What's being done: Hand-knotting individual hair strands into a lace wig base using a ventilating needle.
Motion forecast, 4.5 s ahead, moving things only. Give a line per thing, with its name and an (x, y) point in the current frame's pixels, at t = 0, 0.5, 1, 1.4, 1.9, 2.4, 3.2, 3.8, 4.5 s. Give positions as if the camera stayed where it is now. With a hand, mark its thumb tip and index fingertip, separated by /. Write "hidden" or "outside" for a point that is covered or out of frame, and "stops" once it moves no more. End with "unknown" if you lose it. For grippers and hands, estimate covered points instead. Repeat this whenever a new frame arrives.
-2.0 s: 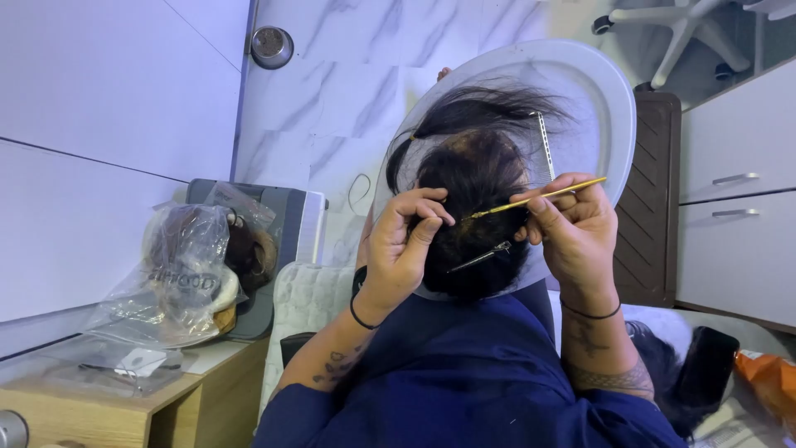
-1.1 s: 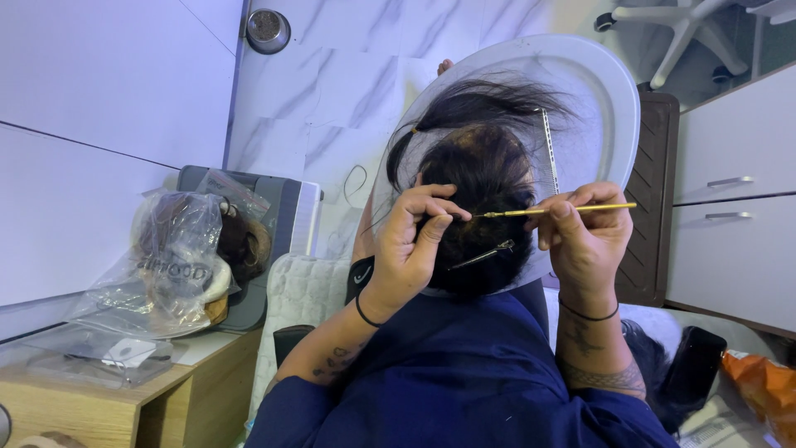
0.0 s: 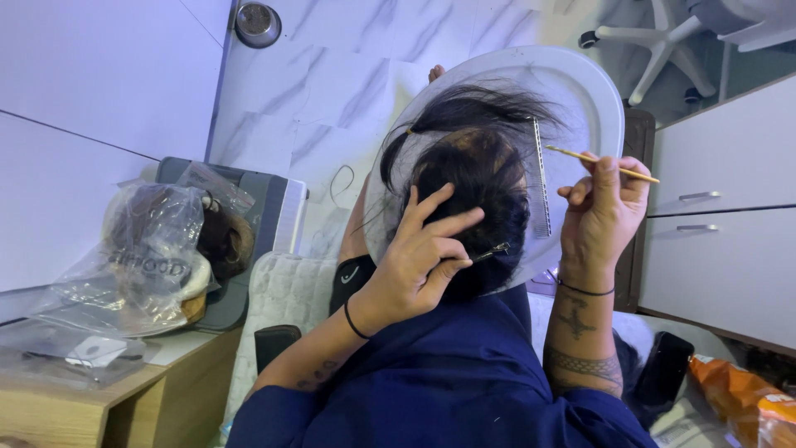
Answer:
gold ventilating needle: (602, 164) (553, 209) (554, 208) (543, 195) (537, 199) (539, 200) (544, 204) (556, 206) (567, 170)
left hand: (472, 259)/(468, 257) (467, 263)/(461, 266) (467, 261)/(461, 265) (468, 259)/(462, 263) (451, 244)/(447, 244) (448, 217)/(445, 218) (451, 216)/(447, 221) (451, 216)/(448, 221) (448, 224)/(446, 229)
right hand: (612, 160)/(621, 164) (555, 211)/(573, 206) (552, 210)/(572, 207) (546, 192)/(559, 186) (539, 197)/(551, 188) (538, 201)/(551, 193) (541, 204)/(559, 197) (556, 202)/(574, 201) (576, 163)/(588, 167)

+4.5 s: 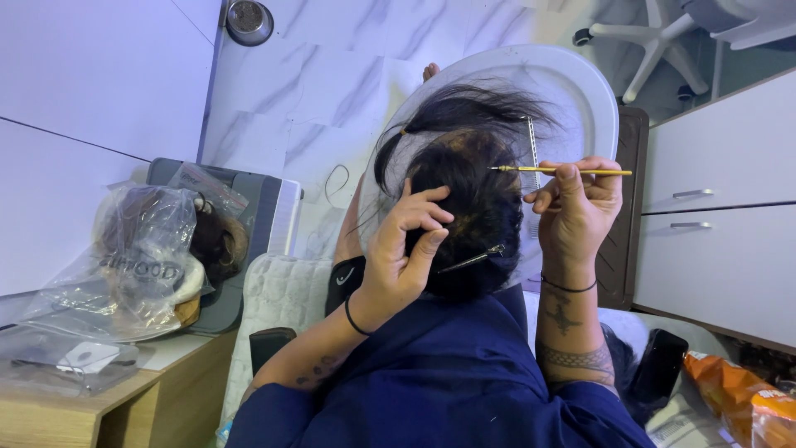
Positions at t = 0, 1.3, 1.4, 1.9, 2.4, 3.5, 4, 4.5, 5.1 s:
gold ventilating needle: (561, 171) (556, 208) (546, 210) (547, 213) (535, 203) (533, 204) (539, 202) (547, 217) (553, 207)
left hand: (442, 227)/(440, 231) (480, 266)/(471, 266) (477, 265)/(469, 266) (478, 265)/(470, 265) (478, 264)/(469, 265) (436, 217)/(433, 222) (446, 218)/(443, 222) stops
right hand: (570, 164)/(582, 167) (569, 204)/(578, 201) (553, 209)/(569, 202) (547, 213)/(567, 206) (535, 200)/(552, 194) (529, 205)/(550, 195) (542, 201)/(561, 193) (550, 208)/(566, 209) (554, 202)/(572, 202)

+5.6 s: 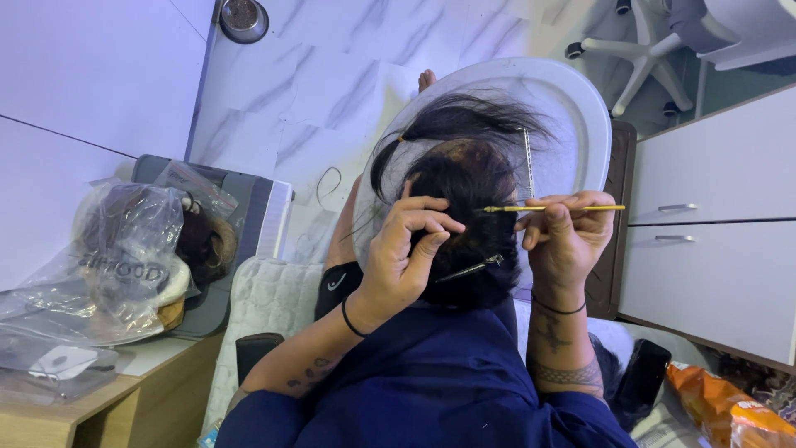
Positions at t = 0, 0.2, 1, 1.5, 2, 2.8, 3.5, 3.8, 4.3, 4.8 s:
gold ventilating needle: (552, 208) (558, 195) (602, 201) (541, 218) (540, 218) (526, 210) (527, 210) (532, 207) (535, 218) (544, 213)
left hand: (445, 230)/(442, 235) (445, 233)/(443, 238) (462, 277)/(459, 279) (466, 275)/(459, 275) (465, 275)/(458, 275) (437, 233)/(428, 232) (425, 226)/(423, 232) stops
right hand: (558, 203)/(574, 204) (568, 189)/(583, 191) (610, 198)/(611, 201) (539, 220)/(563, 211) (539, 217)/(563, 210) (523, 214)/(546, 204) (523, 210)/(547, 200) (531, 207)/(556, 197) (528, 220)/(554, 212) (545, 206)/(567, 207)

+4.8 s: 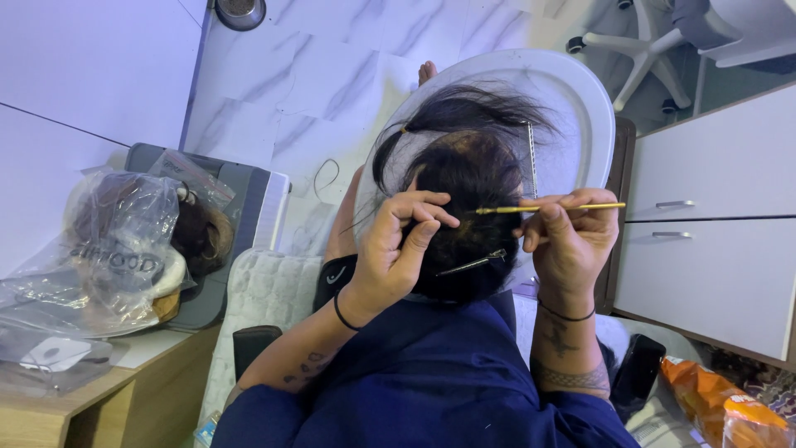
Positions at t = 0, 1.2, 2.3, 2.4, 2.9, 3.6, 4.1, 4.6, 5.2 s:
gold ventilating needle: (550, 208) (591, 180) (537, 204) (531, 201) (529, 206) (528, 206) (538, 203) (542, 214) (546, 186)
left hand: (435, 219)/(432, 226) (470, 267)/(463, 269) (470, 270)/(462, 270) (469, 269)/(462, 269) (444, 238)/(435, 234) (429, 220)/(427, 226) (441, 221)/(438, 228) stops
right hand: (552, 201)/(573, 202) (588, 171)/(600, 177) (541, 202)/(559, 195) (533, 198)/(553, 191) (527, 206)/(551, 196) (529, 206)/(551, 196) (537, 201)/(560, 194) (538, 211)/(563, 206) (548, 181)/(570, 180)

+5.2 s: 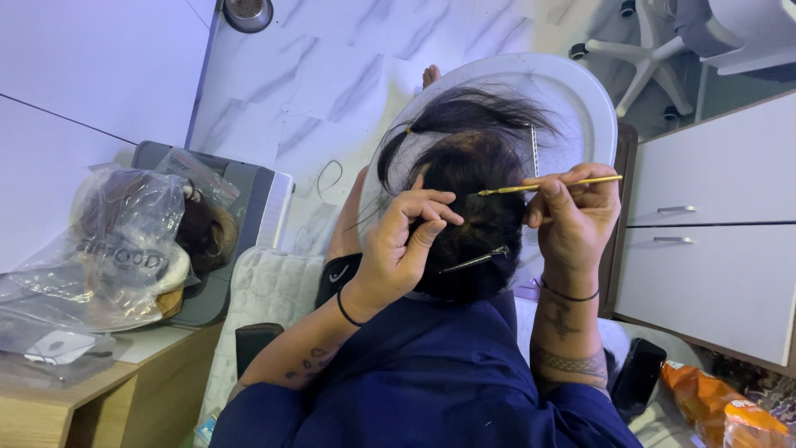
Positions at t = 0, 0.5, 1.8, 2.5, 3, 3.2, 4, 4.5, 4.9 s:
gold ventilating needle: (550, 185) (583, 148) (549, 210) (530, 198) (531, 201) (532, 200) (542, 205) (550, 206) (545, 176)
left hand: (441, 219)/(438, 224) (433, 223)/(430, 228) (478, 271)/(469, 272) (477, 269)/(468, 270) (441, 221)/(435, 218) (438, 223)/(435, 225) (443, 220)/(441, 226) (436, 214)/(435, 219) (440, 220)/(438, 226)
right hand: (551, 180)/(573, 179) (593, 143)/(603, 151) (550, 212)/(575, 203) (531, 195)/(552, 185) (529, 205)/(552, 191) (531, 204)/(553, 190) (538, 203)/(565, 196) (553, 199)/(576, 197) (546, 169)/(570, 168)

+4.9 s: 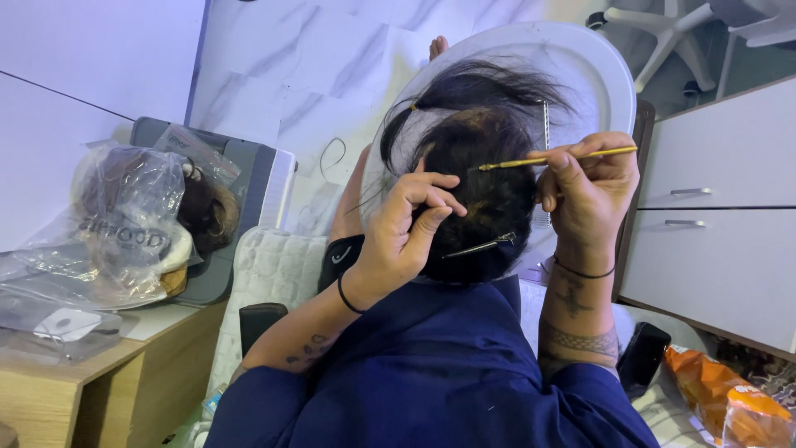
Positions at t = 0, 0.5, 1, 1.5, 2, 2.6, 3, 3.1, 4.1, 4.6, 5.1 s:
gold ventilating needle: (557, 158) (561, 116) (616, 165) (617, 190) (559, 204) (558, 202) (542, 190) (542, 191) (548, 191) (548, 197) (557, 197)
left hand: (445, 205)/(443, 212) (450, 204)/(443, 208) (460, 125)/(456, 125) (451, 260)/(457, 259) (477, 262)/(469, 261) (476, 260)/(466, 261) (465, 255)/(462, 255) (457, 235)/(450, 234) (442, 204)/(440, 210) (451, 209)/(447, 213) (442, 205)/(440, 212)
right hand: (559, 150)/(584, 150) (566, 107)/(586, 112) (628, 162)/(637, 173) (629, 188)/(632, 197) (560, 206)/(586, 203) (559, 203)/(584, 201) (543, 188)/(563, 183) (539, 194)/(565, 182) (546, 190)/(574, 179) (547, 198)/(575, 189) (562, 190)/(586, 190)

